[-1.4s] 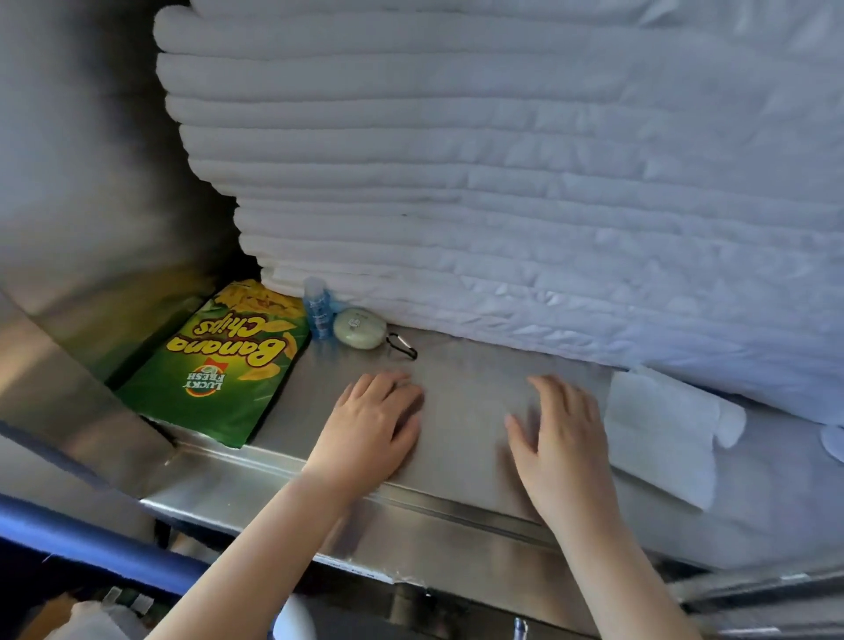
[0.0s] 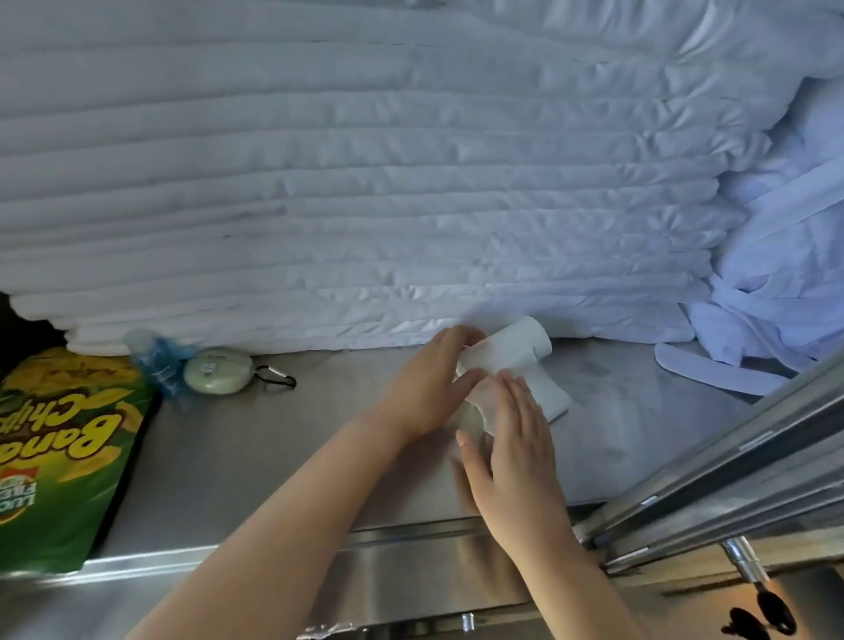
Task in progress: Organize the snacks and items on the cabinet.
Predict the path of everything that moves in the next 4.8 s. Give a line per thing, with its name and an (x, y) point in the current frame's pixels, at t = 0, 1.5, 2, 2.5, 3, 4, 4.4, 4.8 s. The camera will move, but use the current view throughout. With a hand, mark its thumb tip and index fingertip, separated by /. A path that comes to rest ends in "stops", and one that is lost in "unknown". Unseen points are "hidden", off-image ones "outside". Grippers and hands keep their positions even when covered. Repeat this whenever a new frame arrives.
white toilet paper roll: (506, 348) (309, 412) (308, 405) (312, 400) (309, 404) (326, 399) (326, 392) (330, 387)
left hand: (483, 367)/(483, 339) (311, 432)/(313, 366) (319, 422)/(313, 371) (315, 420)/(312, 372) (285, 415)/(310, 366) (316, 399)/(318, 355) (330, 390)/(313, 357) (345, 374)/(311, 356)
right hand: (459, 429)/(485, 377) (363, 369)/(387, 378) (406, 359)/(421, 350) (344, 345)/(347, 336) (354, 358)/(359, 361) (414, 384)/(381, 360) (417, 394)/(398, 348) (426, 392)/(397, 380)

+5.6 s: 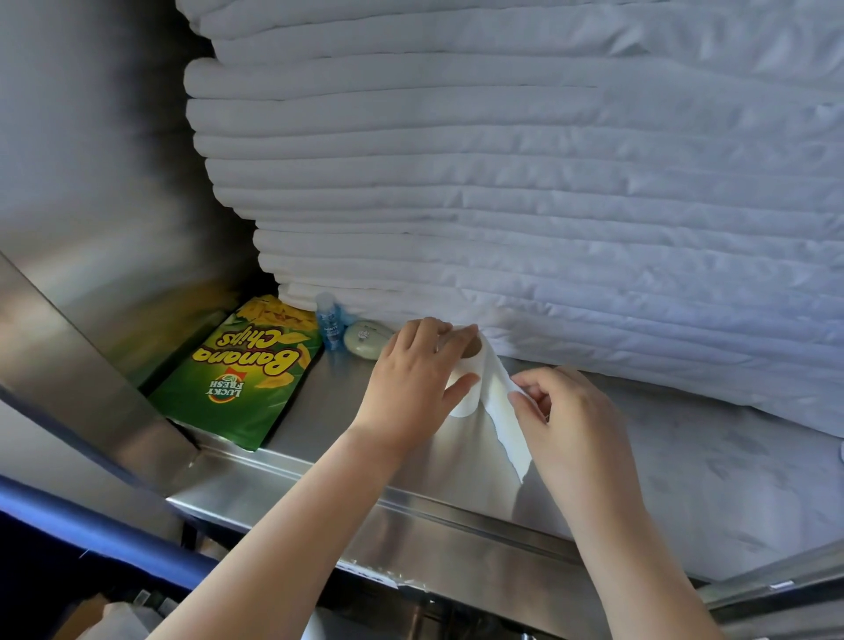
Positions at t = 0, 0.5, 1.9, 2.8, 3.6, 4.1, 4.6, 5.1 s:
white toilet paper roll: (466, 375) (466, 376) (460, 380) (465, 379) (433, 346) (446, 339) stops
left hand: (464, 378)/(461, 333) (452, 388)/(476, 313) (453, 372)/(477, 326) (453, 385)/(441, 345) (411, 396)/(428, 359) (431, 409)/(440, 370) (437, 422)/(426, 385) (430, 483)/(423, 435)
right hand: (517, 395)/(513, 392) (511, 392)/(500, 385) (496, 388)/(494, 398) (456, 376)/(479, 358) (437, 343)/(433, 310) (445, 341)/(459, 307) (455, 418)/(485, 376) (478, 460)/(495, 416)

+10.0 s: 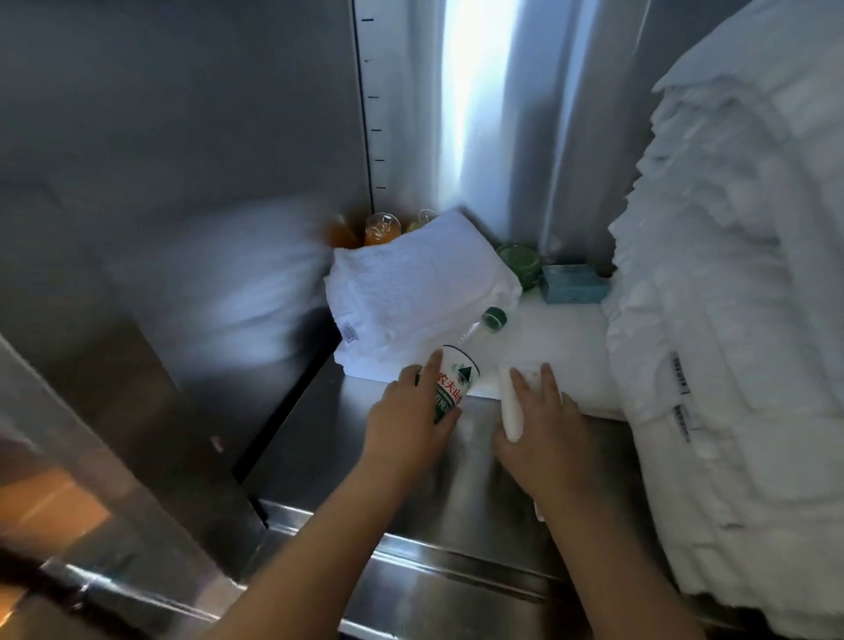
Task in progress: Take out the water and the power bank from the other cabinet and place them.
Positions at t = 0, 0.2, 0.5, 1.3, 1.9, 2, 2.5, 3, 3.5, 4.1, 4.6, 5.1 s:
water bottle with green cap: (451, 375) (386, 416) (146, 629) hidden hidden hidden hidden hidden hidden hidden hidden hidden
white power bank: (526, 401) (474, 455) (305, 638) hidden hidden hidden hidden hidden hidden hidden hidden hidden
left hand: (458, 400)/(433, 342) (390, 461)/(358, 385) outside/(81, 591) unknown
right hand: (491, 424)/(515, 362) (435, 500)/(455, 417) outside/(268, 582) unknown

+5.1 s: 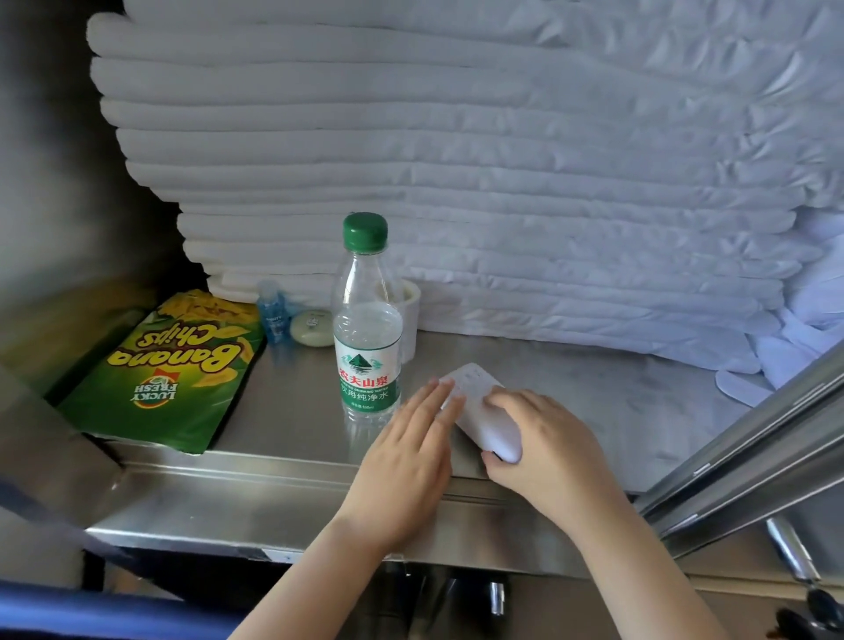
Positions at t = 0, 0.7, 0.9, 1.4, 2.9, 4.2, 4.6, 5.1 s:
water bottle with green cap: (368, 330) (368, 330) (368, 330) (368, 330) (368, 330) (569, 330) (591, 318) (610, 301)
white power bank: (485, 412) (498, 422) (502, 412) (498, 390) (454, 346) stops
left hand: (436, 444)/(456, 395) (472, 434)/(467, 397) (478, 414)/(469, 383) (477, 431)/(456, 359) (452, 441)/(456, 423) (469, 444)/(478, 409) (476, 410)/(482, 395) (472, 420)/(479, 404)
right hand: (489, 462)/(488, 410) (516, 457)/(513, 411) (523, 436)/(531, 406) (505, 433)/(533, 362) (472, 373)/(472, 344) (539, 404)/(551, 379) (539, 382)/(595, 352) (570, 360)/(603, 336)

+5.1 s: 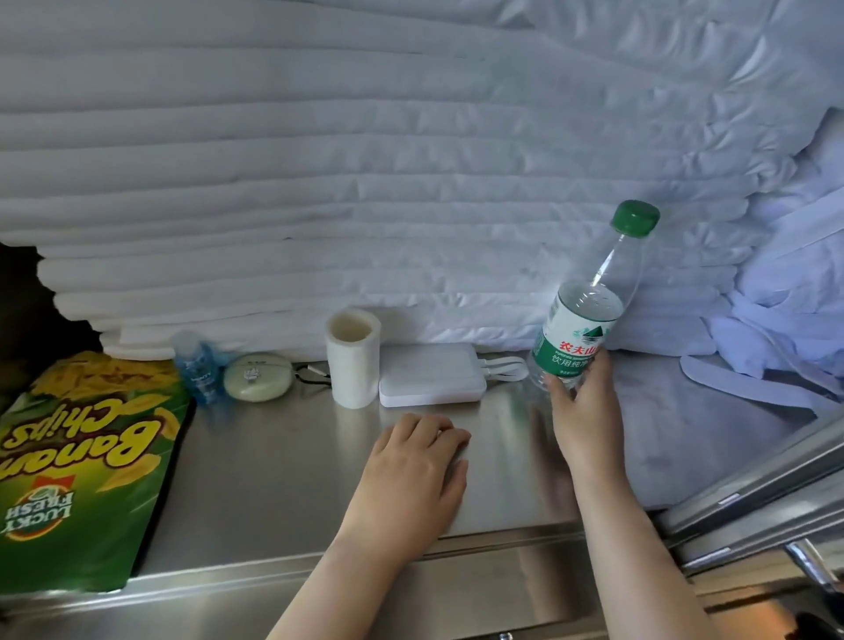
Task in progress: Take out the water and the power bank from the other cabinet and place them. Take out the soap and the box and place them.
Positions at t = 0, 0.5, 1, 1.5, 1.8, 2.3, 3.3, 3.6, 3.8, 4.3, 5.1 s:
left hand: (462, 462)/(464, 439) (469, 463)/(465, 415) outside/(528, 561) unknown
right hand: (550, 372)/(580, 342) (514, 452)/(532, 411) outside/(622, 588) unknown

